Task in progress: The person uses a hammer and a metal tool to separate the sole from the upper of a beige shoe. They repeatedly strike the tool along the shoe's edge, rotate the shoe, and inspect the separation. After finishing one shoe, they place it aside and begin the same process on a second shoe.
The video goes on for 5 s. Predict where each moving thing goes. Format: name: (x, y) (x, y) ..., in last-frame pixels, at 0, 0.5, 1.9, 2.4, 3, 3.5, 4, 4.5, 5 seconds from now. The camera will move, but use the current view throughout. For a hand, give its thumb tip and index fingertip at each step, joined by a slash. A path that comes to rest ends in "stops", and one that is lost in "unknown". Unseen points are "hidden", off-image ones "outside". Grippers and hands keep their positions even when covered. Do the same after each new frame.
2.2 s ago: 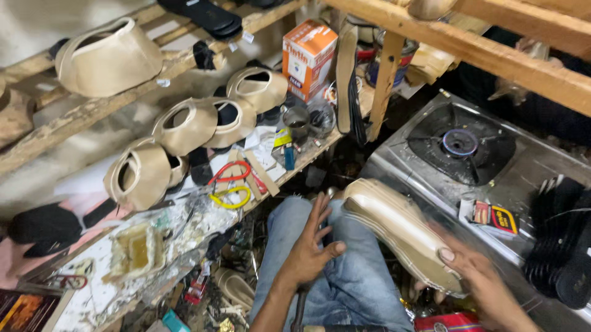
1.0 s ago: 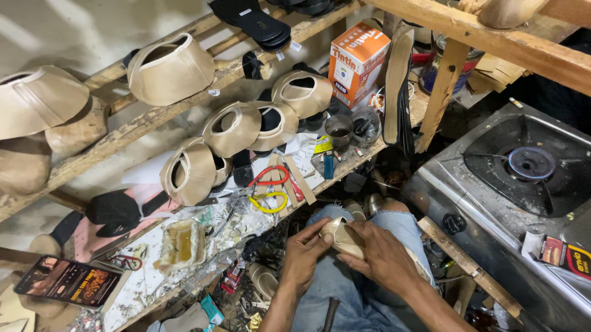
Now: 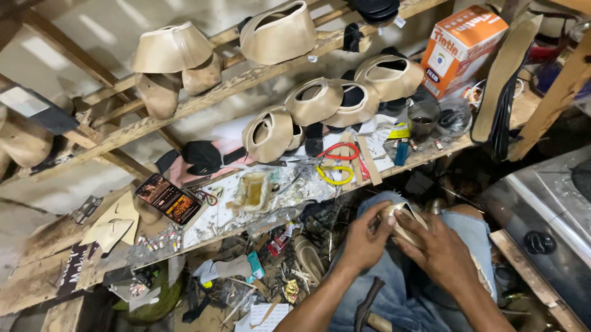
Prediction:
beige flat shoe: (425, 235) (417, 236) (423, 245) (384, 282) (381, 281) (375, 288) (378, 287) (380, 270) (439, 262)
cobbler's hammer: (371, 314) (371, 314) (371, 314) hidden hidden hidden hidden hidden (386, 319)
left hand: (395, 221)/(391, 204) (392, 226)/(389, 204) (386, 209)/(393, 202) (396, 220)/(396, 233) (378, 210)/(383, 228) (369, 214)/(379, 228) (373, 212)/(384, 230) (369, 198)/(384, 213) (405, 258)/(399, 223)
right hand: (397, 245)/(398, 216) (396, 247)/(396, 217) (389, 243)/(413, 211) (419, 236)/(407, 221) (399, 254)/(388, 241) (389, 261)/(378, 245) (395, 264)/(383, 241) (374, 289)/(406, 239) (397, 325)/(397, 302)

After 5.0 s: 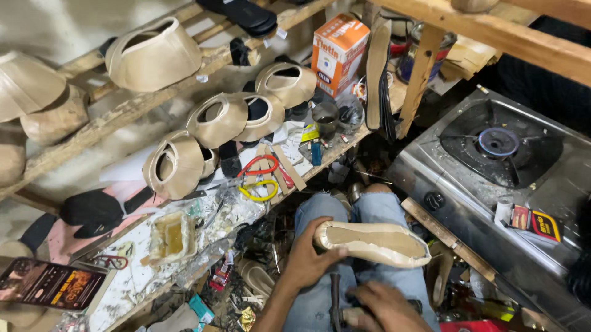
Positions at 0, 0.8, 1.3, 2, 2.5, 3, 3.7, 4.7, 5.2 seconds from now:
beige flat shoe: (372, 244) (377, 235) (371, 231) (354, 232) (364, 237) (337, 276) (338, 292) stops
cobbler's hammer: (344, 312) (345, 224) (356, 222) (360, 187) (409, 250) (419, 208) (399, 237) (395, 258) (387, 265)
left hand: (344, 252)/(331, 219) (339, 243)/(325, 216) (339, 243)/(326, 213) (334, 240)/(324, 217) (341, 245)/(328, 215) (323, 212)/(337, 222) (339, 226)/(351, 244) (327, 226)/(345, 249) (328, 225)/(344, 247)
right hand: (355, 315)/(349, 293) (345, 222)/(351, 227) (337, 221)/(333, 202) (350, 213)/(353, 209) (408, 266)/(389, 254) (418, 222)/(405, 227) (399, 255)/(397, 221) (372, 261)/(369, 261) (377, 286)/(359, 264)

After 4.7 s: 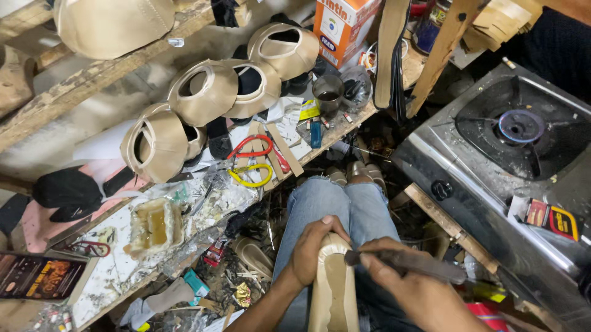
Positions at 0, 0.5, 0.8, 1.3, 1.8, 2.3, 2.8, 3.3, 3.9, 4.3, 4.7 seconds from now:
beige flat shoe: (333, 286) (332, 285) (333, 289) (374, 224) (366, 227) (369, 226) (363, 226) (355, 225) (360, 225) stops
cobbler's hammer: (402, 263) (391, 265) (408, 276) outside (433, 242) (353, 244) (320, 309) stops
tan cardboard strip: (284, 149) (284, 149) (284, 149) (284, 149) (284, 149) (284, 149) (284, 149) (299, 131) (346, 195) (354, 225) (359, 223)
left hand: (326, 218)/(345, 242) (327, 215)/(342, 238) (344, 268)/(355, 233) (347, 237)/(330, 202) (343, 241)/(326, 210) (341, 241)/(310, 200) (335, 243)/(320, 206) (340, 236)/(319, 203) (337, 201)/(334, 193) (321, 213)/(330, 205) (338, 216)/(330, 205)
right hand: (373, 257)/(369, 255) (376, 281)/(358, 256) (382, 267)/(389, 279) (419, 266)/(421, 265) (422, 253)/(404, 261) (362, 248)/(361, 230) (344, 231)/(347, 220) (329, 139)/(321, 144) (381, 211)/(371, 198) (392, 226)/(385, 219) (382, 222)/(397, 214)

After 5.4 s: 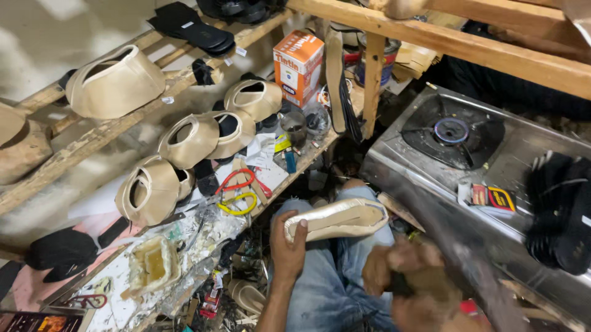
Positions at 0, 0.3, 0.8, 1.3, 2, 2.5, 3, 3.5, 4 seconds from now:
beige flat shoe: (336, 221) (337, 218) (345, 225) (315, 230) (312, 250) (333, 252) (325, 202) (274, 220) (309, 202)
cobbler's hammer: (439, 249) (426, 220) (363, 267) (359, 285) (351, 316) (351, 316) hidden hidden hidden
metal pincers: hidden hidden hidden hidden (386, 292) (388, 236) (356, 233) (279, 157) (277, 155)
left hand: (303, 220)/(295, 213) (302, 221)/(295, 213) (308, 233)/(301, 214) (318, 222)/(300, 176) (287, 186)/(315, 184) (326, 202)/(345, 200) (332, 197)/(341, 193) (287, 229)/(265, 216) (275, 204)/(311, 194)
right hand: (382, 271)/(366, 263) (372, 235)/(363, 246) (365, 280)/(362, 269) (346, 329)/(343, 322) (402, 305)/(402, 289) (390, 261)/(374, 244) (356, 249)/(360, 258) (284, 170)/(285, 153) (330, 257)/(339, 217)

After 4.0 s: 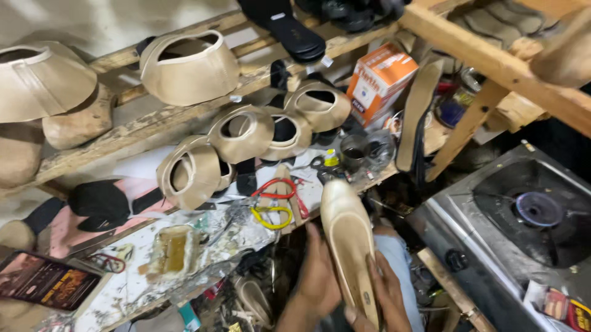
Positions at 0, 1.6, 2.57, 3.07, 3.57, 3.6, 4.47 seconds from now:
beige flat shoe: (352, 251) outside (223, 319) stops
wooden shoe last: (565, 53) hidden hidden hidden hidden hidden outside
beige shoe upper with seam: (42, 81) (42, 81) (42, 81) (42, 81) outside outside (55, 85)
left hand: (309, 227)/(349, 227) (237, 319)/(237, 316) outside unknown
right hand: (352, 307)/(373, 264) (376, 305)/(365, 299) unknown

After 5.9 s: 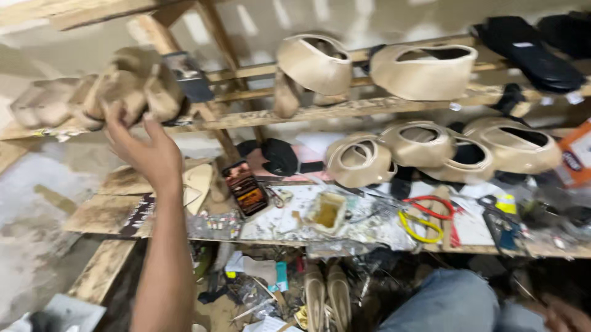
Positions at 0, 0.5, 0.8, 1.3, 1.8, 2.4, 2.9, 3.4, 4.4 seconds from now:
wooden shoe last: (125, 92) (135, 96) (130, 170) outside outside outside outside outside (454, 309)
nested beige shoe uppers: (434, 149) (434, 149) (434, 149) (434, 149) (434, 149) (434, 149) (434, 149) (434, 149) (460, 168)
left hand: (150, 118)/(127, 104) (139, 68)/(130, 80) (128, 218)/(113, 205) outside outside outside (454, 328)/(461, 293) (434, 316)/(439, 280) (382, 167)/(365, 144)

